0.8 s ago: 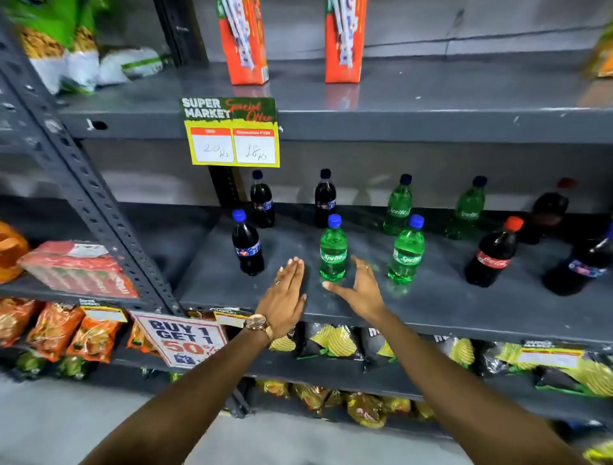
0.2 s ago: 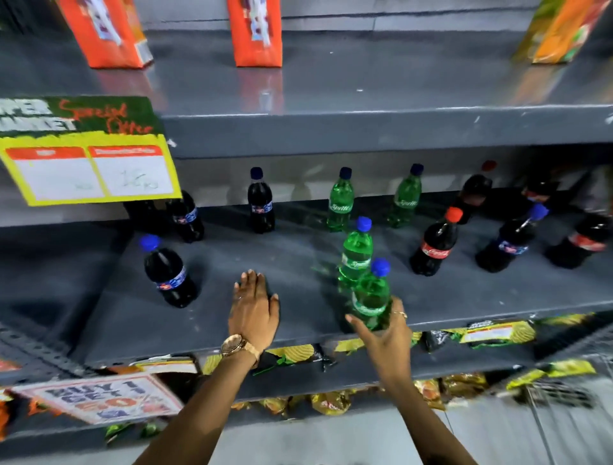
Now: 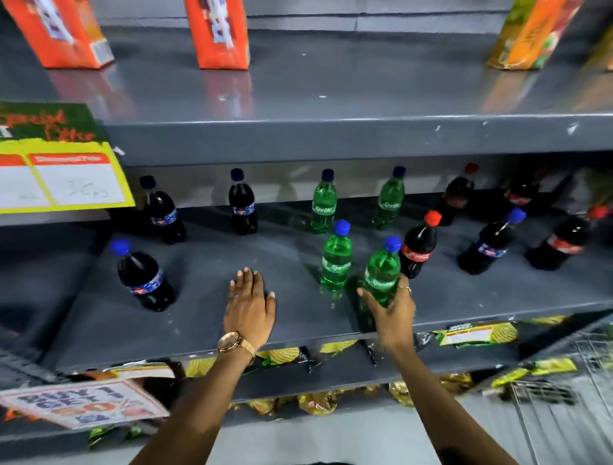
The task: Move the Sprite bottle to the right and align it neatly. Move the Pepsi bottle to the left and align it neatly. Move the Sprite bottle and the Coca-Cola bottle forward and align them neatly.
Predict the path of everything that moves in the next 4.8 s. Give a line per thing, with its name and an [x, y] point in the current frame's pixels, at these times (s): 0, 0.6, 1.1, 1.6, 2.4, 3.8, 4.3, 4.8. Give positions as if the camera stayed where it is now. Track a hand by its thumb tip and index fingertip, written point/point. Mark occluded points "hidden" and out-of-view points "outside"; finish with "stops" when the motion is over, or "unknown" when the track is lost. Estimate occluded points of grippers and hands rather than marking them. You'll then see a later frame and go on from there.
green Sprite bottle: [382, 273] [370, 247] [370, 247] [370, 247] [370, 247] [366, 251] [413, 255] [411, 250]
Pepsi bottle with blue cap: [490, 244] [490, 244] [491, 245] [373, 302] [259, 269] stops
Coca-Cola bottle with red cap: [418, 247] [418, 247] [418, 247] [418, 247] [418, 247] [418, 249] [497, 245] [496, 244]
left hand: [269, 292]/[254, 272] [267, 292]/[253, 267] [267, 292]/[253, 267] [258, 301]/[244, 276] [231, 306]/[219, 278] [394, 263]/[353, 267] [430, 272]/[404, 275] [433, 269]/[405, 269]
right hand: [360, 291]/[381, 275] [383, 295]/[398, 278] [460, 257]/[483, 257] [348, 327]/[367, 311] [243, 298]/[260, 274] [401, 272]/[415, 257] [479, 265]/[488, 254] [481, 263]/[489, 250]

